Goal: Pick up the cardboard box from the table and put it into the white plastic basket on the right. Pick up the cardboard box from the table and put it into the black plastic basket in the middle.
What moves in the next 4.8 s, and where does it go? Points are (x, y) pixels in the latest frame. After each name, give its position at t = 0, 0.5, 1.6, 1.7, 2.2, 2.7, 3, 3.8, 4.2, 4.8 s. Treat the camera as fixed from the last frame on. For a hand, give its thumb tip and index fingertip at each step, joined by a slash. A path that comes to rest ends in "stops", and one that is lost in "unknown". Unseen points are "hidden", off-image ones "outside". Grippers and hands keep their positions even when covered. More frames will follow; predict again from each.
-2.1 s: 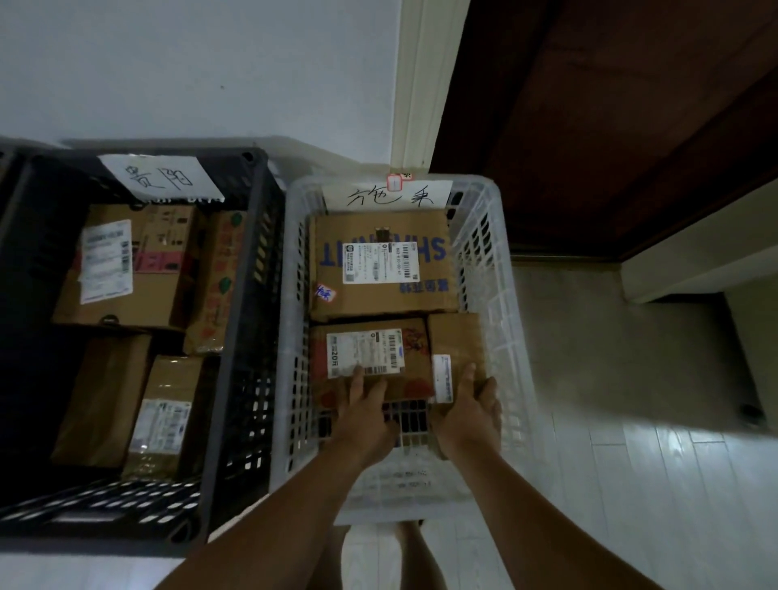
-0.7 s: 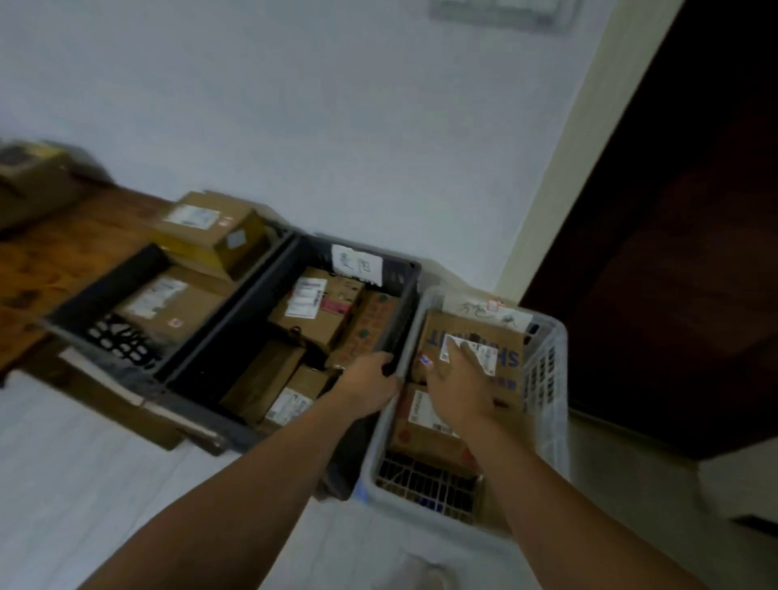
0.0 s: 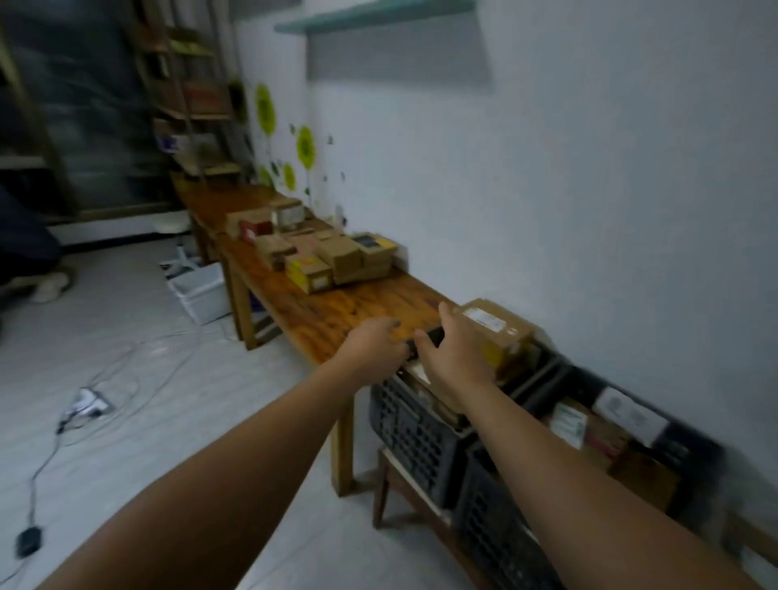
small brown box with white label and red-edged sticker: (287, 214) (287, 214) (287, 214) (287, 214) (287, 214) (287, 218) (290, 220) (294, 184) (297, 185) (296, 171)
left hand: (410, 342)/(397, 319) (263, 252)/(258, 247) (219, 188)/(219, 187) (221, 188)/(221, 187) (253, 183)/(253, 181) (276, 194)/(282, 197) (275, 203)/(284, 206) (285, 165)/(294, 173) (288, 167)/(289, 175) (285, 157)/(293, 168)
right hand: (415, 326)/(443, 300) (273, 239)/(296, 224) (239, 186)/(250, 189) (243, 188)/(254, 191) (274, 189)/(292, 192) (283, 191)/(305, 196) (273, 200)/(301, 202) (289, 168)/(291, 174) (288, 176)/(304, 158) (279, 155)/(295, 158)

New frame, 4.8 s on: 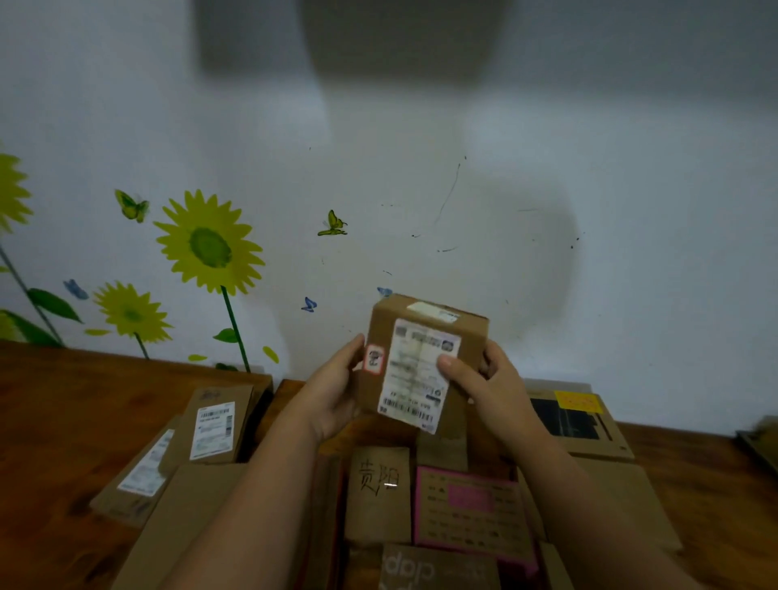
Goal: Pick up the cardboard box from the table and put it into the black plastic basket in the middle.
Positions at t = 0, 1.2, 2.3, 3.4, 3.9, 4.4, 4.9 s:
small brown box with white label and red-edged sticker: (421, 362) (411, 379) (422, 357) (486, 396) (530, 422) (707, 559) outside
left hand: (365, 337)/(392, 354) (382, 335)/(391, 324) (370, 309)/(363, 290) (461, 335)/(453, 320) (506, 350)/(500, 344) (672, 446)/(698, 478) outside
right hand: (442, 364)/(450, 340) (457, 327)/(464, 327) (472, 322)/(441, 336) (545, 364)/(510, 370) (592, 398)/(553, 404) outside outside

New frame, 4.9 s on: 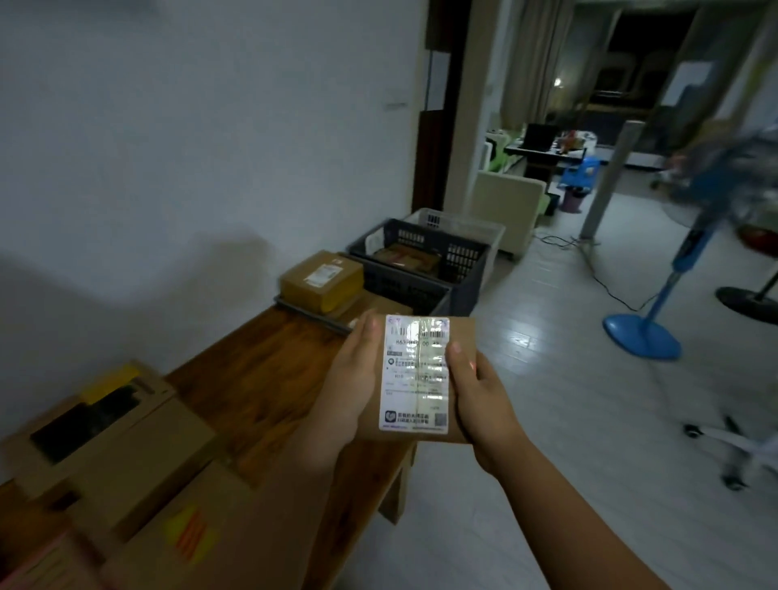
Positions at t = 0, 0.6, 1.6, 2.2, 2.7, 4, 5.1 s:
small brown box with white label and red-edged sticker: (418, 377) (533, 303) (487, 212) (465, 216) (457, 251) (444, 276) hidden
left hand: (371, 313)/(394, 317) (503, 261)/(513, 270) (470, 202)/(472, 209) (443, 232)/(438, 235) (445, 262)/(443, 269) (454, 281)/(439, 279) (439, 232)/(420, 234)
right hand: (454, 342)/(445, 343) (560, 277)/(543, 285) (496, 204)/(491, 206) (467, 214)/(467, 204) (455, 252)/(458, 247) (444, 280)/(444, 277) (436, 222)/(422, 225)

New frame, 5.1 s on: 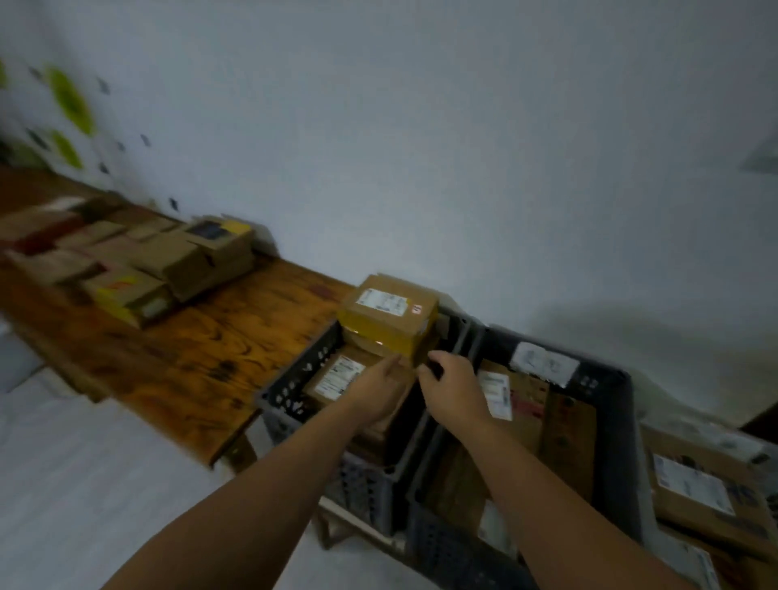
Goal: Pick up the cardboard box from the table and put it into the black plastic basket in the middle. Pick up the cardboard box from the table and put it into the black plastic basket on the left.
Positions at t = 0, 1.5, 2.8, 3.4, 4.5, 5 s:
cardboard box with red sides and red print: (39, 228) (39, 228) (39, 228) (32, 233) (2, 151) (3, 155)
left hand: (402, 377)/(397, 349) outside outside (24, 205)/(42, 210) outside/(7, 135) outside/(3, 137)
right hand: (420, 363)/(428, 350) outside (13, 227)/(29, 232) (27, 228)/(49, 231) outside outside/(16, 142)

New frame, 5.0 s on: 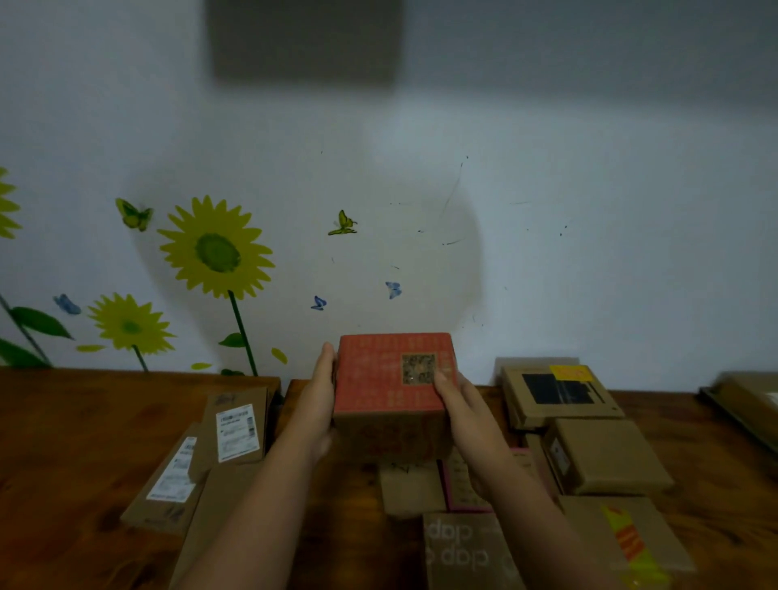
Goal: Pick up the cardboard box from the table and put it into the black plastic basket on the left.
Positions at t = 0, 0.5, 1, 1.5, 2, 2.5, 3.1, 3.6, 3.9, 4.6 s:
cardboard box with red sides and red print: (394, 395) (399, 400) (402, 383) (408, 347) (425, 374) (459, 335) (443, 333) (486, 370) (492, 385) (635, 483)
left hand: (329, 345)/(366, 361) (334, 353)/(356, 348) (331, 356)/(372, 364) (368, 348)/(357, 351) (357, 342)/(379, 351) (377, 331)/(355, 334) (417, 332)/(404, 314) (457, 362)/(450, 332) (460, 377)/(453, 346) (580, 442)/(596, 424)
right hand: (433, 368)/(434, 365) (468, 345)/(425, 367) (448, 356)/(432, 365) (435, 367)/(474, 351) (496, 332)/(457, 351) (503, 340)/(530, 337) (522, 348)/(508, 347) (536, 352)/(516, 337) (553, 373)/(527, 357) (726, 505)/(701, 476)

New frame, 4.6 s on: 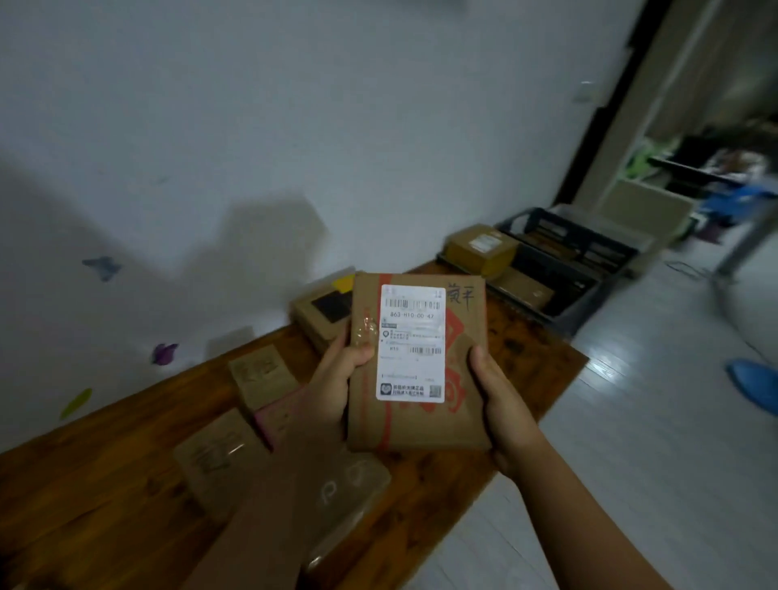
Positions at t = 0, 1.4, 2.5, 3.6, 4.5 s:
cardboard box with red sides and red print: (418, 361) (664, 279) (557, 251) (557, 257) (551, 262)
left hand: (372, 352)/(379, 328) (642, 265)/(639, 263) (548, 247)/(540, 252) (545, 249)/(524, 267) (538, 261)/(535, 268)
right hand: (473, 348)/(455, 332) (705, 266)/(677, 272) (569, 234)/(551, 243) (573, 231)/(556, 247) (556, 236)/(543, 250)

